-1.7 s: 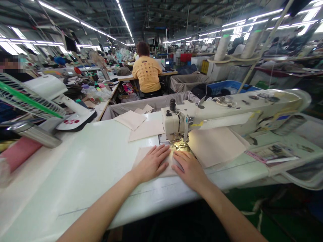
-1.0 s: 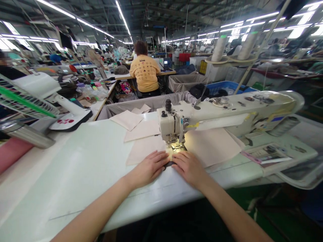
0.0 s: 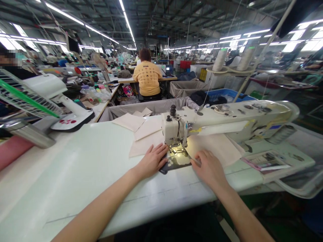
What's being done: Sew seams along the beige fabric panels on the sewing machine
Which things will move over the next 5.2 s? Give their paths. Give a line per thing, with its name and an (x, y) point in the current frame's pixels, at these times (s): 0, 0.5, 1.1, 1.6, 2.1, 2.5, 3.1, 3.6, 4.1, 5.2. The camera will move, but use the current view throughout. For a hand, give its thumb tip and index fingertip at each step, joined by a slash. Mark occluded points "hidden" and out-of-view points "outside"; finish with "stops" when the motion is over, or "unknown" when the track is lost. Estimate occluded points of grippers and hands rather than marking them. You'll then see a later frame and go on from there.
beige fabric panel: (215, 149) (213, 149) (190, 193) (164, 178) (163, 174) (164, 172) (156, 172) (154, 169) (152, 168) (148, 146)
left hand: (167, 159)/(170, 149) (163, 158)/(165, 155) (168, 207)/(177, 203) (144, 185)/(149, 190) (144, 170)/(143, 175) (144, 168)/(144, 172) (168, 175)/(169, 160) (168, 172)/(170, 158) (167, 175)/(172, 165) (163, 155)/(170, 150)
right hand: (194, 159)/(196, 161) (198, 155)/(198, 161) outside/(175, 201) (180, 187)/(175, 180) (179, 168)/(176, 168) (179, 167)/(176, 168) (174, 169)/(169, 166) (173, 165)/(169, 162) (176, 172)/(172, 169) (174, 162)/(171, 159)

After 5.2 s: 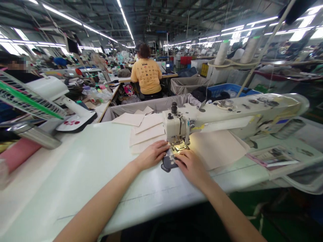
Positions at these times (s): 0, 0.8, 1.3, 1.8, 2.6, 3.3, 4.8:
beige fabric panel: (150, 144) (145, 146) (161, 179) (157, 176) (155, 163) (153, 156) (143, 131)
left hand: (165, 153)/(172, 147) (139, 138)/(139, 132) (152, 180)/(159, 168) (167, 171)/(171, 159) (168, 162)/(173, 152) (172, 175)/(179, 169) (162, 145)/(161, 135)
right hand: (176, 160)/(174, 157) (178, 166)/(176, 165) (174, 171)/(169, 165) (176, 173)/(173, 166) (175, 165)/(172, 159) (179, 171)/(176, 168) (197, 153)/(200, 157)

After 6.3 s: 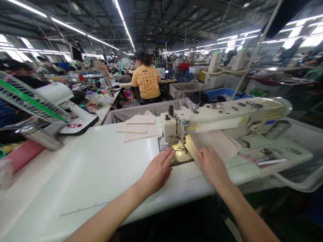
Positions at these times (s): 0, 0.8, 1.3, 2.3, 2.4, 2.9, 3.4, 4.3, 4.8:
beige fabric panel: (211, 147) (167, 193) (164, 169) (165, 169) (160, 171) (156, 164) (154, 163) (151, 143) (147, 142)
left hand: (169, 167)/(176, 154) (143, 202)/(158, 197) (148, 167)/(146, 171) (156, 168)/(160, 155) (167, 173)/(171, 158) (168, 167)/(172, 155) (167, 167)/(172, 157) (166, 157)/(172, 152) (165, 154)/(166, 144)
right hand: (198, 154)/(198, 159) (188, 201)/(176, 205) (180, 167)/(178, 162) (181, 171)/(178, 172) (180, 171)/(176, 169) (175, 163)/(171, 161) (176, 166)/(172, 164) (174, 156)/(172, 155) (176, 165)/(174, 161)

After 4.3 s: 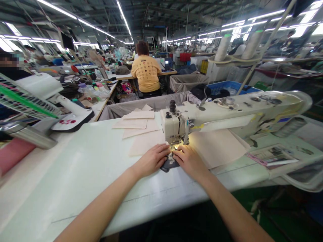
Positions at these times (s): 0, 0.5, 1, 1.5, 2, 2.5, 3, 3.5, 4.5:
beige fabric panel: (149, 143) (145, 142) (140, 154) (155, 171) (156, 172) (154, 167) (153, 164) (150, 156) (145, 141)
left hand: (165, 157)/(172, 152) (165, 154)/(165, 142) (145, 151)/(150, 147) (147, 178)/(157, 164) (166, 175)/(169, 164) (168, 168)/(171, 156) (168, 168)/(172, 157) (169, 176)/(177, 167) (164, 155)/(169, 146)
right hand: (174, 156)/(172, 154) (176, 167)/(174, 162) (177, 166)/(175, 162) (180, 163)/(174, 161) (175, 171)/(171, 164) (175, 166)/(171, 160) (177, 168)/(172, 164) (178, 171)/(175, 168) (191, 152)/(195, 151)

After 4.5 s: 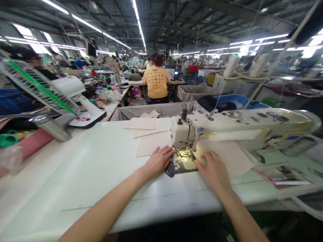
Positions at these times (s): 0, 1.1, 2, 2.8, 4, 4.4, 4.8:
beige fabric panel: (225, 156) (177, 201) (171, 176) (165, 175) (160, 169) (159, 155) (157, 146)
left hand: (170, 159)/(176, 152) (155, 209)/(170, 203) (154, 171)/(150, 178) (175, 177)/(179, 164) (175, 189)/(185, 182) (174, 177)/(182, 173) (172, 159)/(179, 157)
right hand: (198, 160)/(201, 159) outside/(185, 201) (186, 175)/(183, 170) (182, 174)/(179, 169) (187, 185)/(182, 180) (183, 174)/(179, 172) (180, 162)/(178, 161)

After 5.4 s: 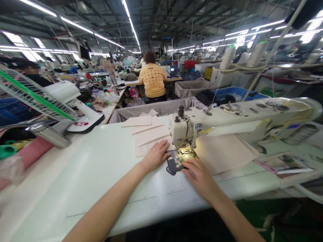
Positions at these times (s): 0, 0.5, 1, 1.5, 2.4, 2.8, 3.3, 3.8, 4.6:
beige fabric panel: (152, 147) (149, 141) (168, 179) (163, 174) (160, 166) (158, 154) (156, 143) (153, 144) (149, 144)
beige fabric panel: (225, 152) (225, 152) (225, 152) (225, 152) (225, 152) (225, 152) (225, 152) (223, 151) (180, 202)
left hand: (168, 154)/(170, 145) (141, 142)/(139, 132) (157, 182)/(169, 169) (174, 174)/(179, 162) (175, 183)/(186, 175) (175, 176)/(184, 170) (171, 156)/(179, 153) (171, 154)/(177, 148) (151, 204)/(167, 195)
right hand: (183, 169)/(180, 165) (184, 171)/(181, 169) (172, 178)/(167, 169) (182, 173)/(178, 164) (187, 183)/(182, 175) (186, 169)/(184, 169) (199, 155)/(200, 155) (209, 152)/(209, 157) (219, 222)/(188, 198)

